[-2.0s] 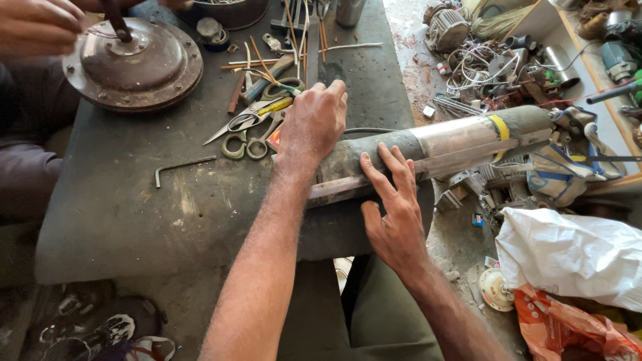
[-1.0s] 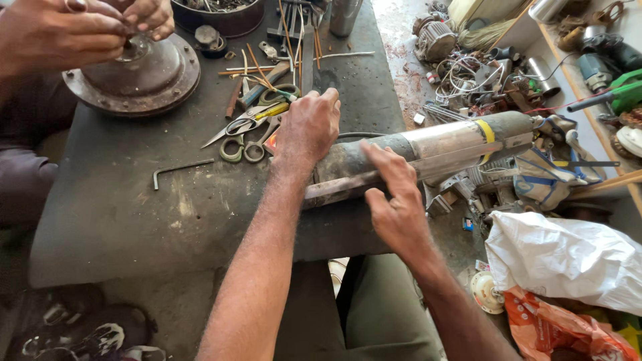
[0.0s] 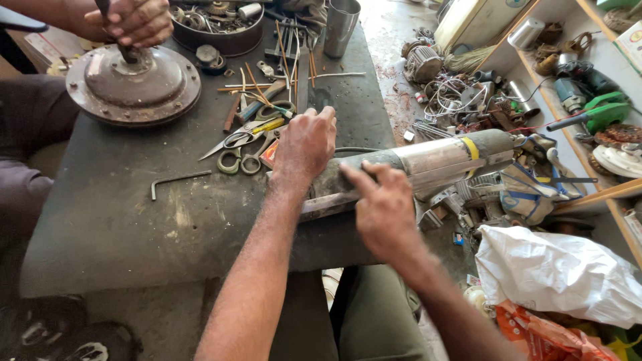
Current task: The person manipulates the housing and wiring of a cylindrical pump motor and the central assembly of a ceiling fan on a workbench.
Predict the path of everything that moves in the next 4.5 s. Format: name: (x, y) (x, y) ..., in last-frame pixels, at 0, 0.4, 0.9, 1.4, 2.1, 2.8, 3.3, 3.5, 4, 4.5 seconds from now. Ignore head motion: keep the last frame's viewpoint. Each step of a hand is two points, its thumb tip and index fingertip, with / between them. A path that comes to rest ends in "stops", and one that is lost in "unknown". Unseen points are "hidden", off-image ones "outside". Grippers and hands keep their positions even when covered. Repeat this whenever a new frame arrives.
cylindrical steel pump motor: (397, 170) (401, 170) (401, 175) (413, 172) (328, 200) (357, 179) (376, 165) (384, 159) (370, 159) (389, 134)
right hand: (370, 199)/(353, 155) (374, 186)/(353, 153) (371, 198)/(357, 163) (377, 138)/(375, 129) (289, 178)/(282, 175) unknown

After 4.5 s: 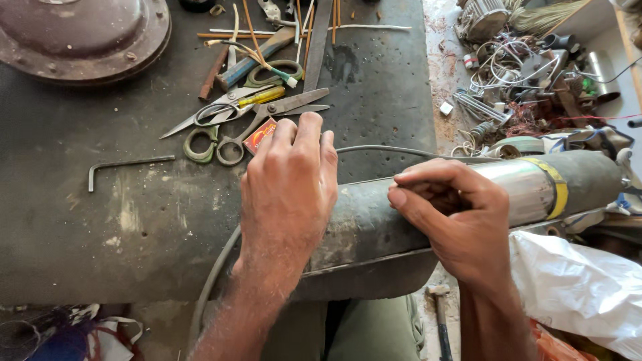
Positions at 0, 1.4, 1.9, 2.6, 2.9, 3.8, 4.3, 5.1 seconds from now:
cylindrical steel pump motor: (441, 209) (460, 206) (460, 191) (453, 147) (444, 121) (452, 112) (449, 114) (453, 118)
grey power cable: (376, 147) (376, 147) (376, 147) (376, 147) (376, 147) (376, 147) (574, 223) (584, 209)
left hand: (333, 138)/(316, 130) (361, 107)/(347, 102) (358, 110)/(344, 104) (347, 39)/(331, 23) (349, 7)/outside (367, 27)/outside (364, 26)/(353, 8) (349, 19)/(332, 14)
right hand: (398, 193)/(406, 176) (404, 142)/(417, 140) (381, 116)/(393, 110) (398, 80)/(406, 72) (385, 58)/(394, 46) (534, 109)/(534, 104) (525, 207)/(525, 198) (398, 171)/(406, 165)

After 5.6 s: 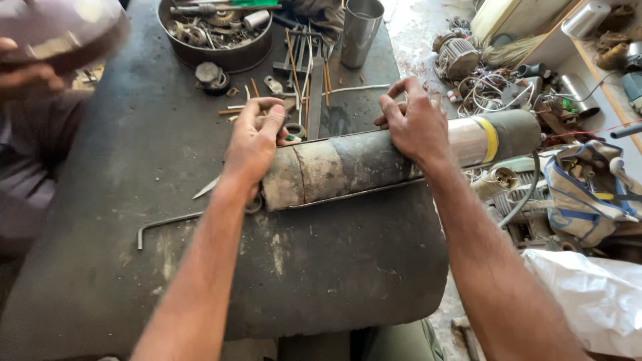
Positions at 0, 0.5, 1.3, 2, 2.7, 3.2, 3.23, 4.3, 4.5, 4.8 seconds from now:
cylindrical steel pump motor: (401, 157) (401, 156) (393, 151) (408, 175) (408, 176) (401, 176) (402, 175) (394, 167) (400, 169) (409, 178)
left hand: (277, 105)/(278, 103) (287, 175)/(268, 157) (301, 149)/(280, 131) (280, 112)/(266, 100) (281, 121)/(258, 108) (278, 119)/(263, 115) (277, 118)/(263, 114) (272, 118)/(255, 115) (271, 116)/(251, 111) (272, 115)/(247, 106)
right hand: (384, 96)/(393, 90) (356, 114)/(364, 108) (412, 83)/(417, 81) (455, 117)/(467, 111) (365, 120)/(364, 110) (336, 112)/(330, 115) (336, 112)/(329, 115) (366, 125)/(346, 114) (378, 186)/(362, 163) (363, 213)/(346, 178)

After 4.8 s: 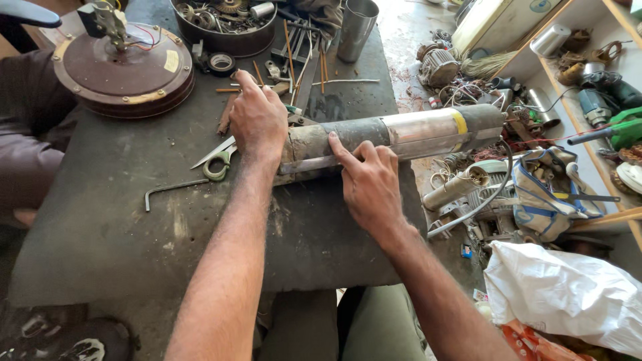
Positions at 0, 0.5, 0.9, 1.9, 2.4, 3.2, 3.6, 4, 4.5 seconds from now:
cylindrical steel pump motor: (386, 139) (384, 137) (377, 132) (375, 132) (376, 133) (377, 127) (378, 131) stops
right hand: (347, 168)/(332, 137) (344, 166)/(333, 132) (336, 139)/(342, 133) (330, 143)/(332, 130) (340, 180)/(328, 143) (343, 161)/(328, 126) (347, 158)/(332, 122) (344, 160)/(329, 130) (354, 158)/(338, 124)

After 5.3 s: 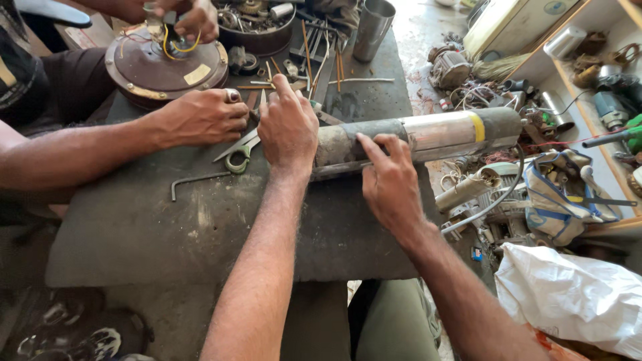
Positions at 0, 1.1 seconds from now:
right hand: (371, 169)/(361, 132) (374, 152)/(362, 116)

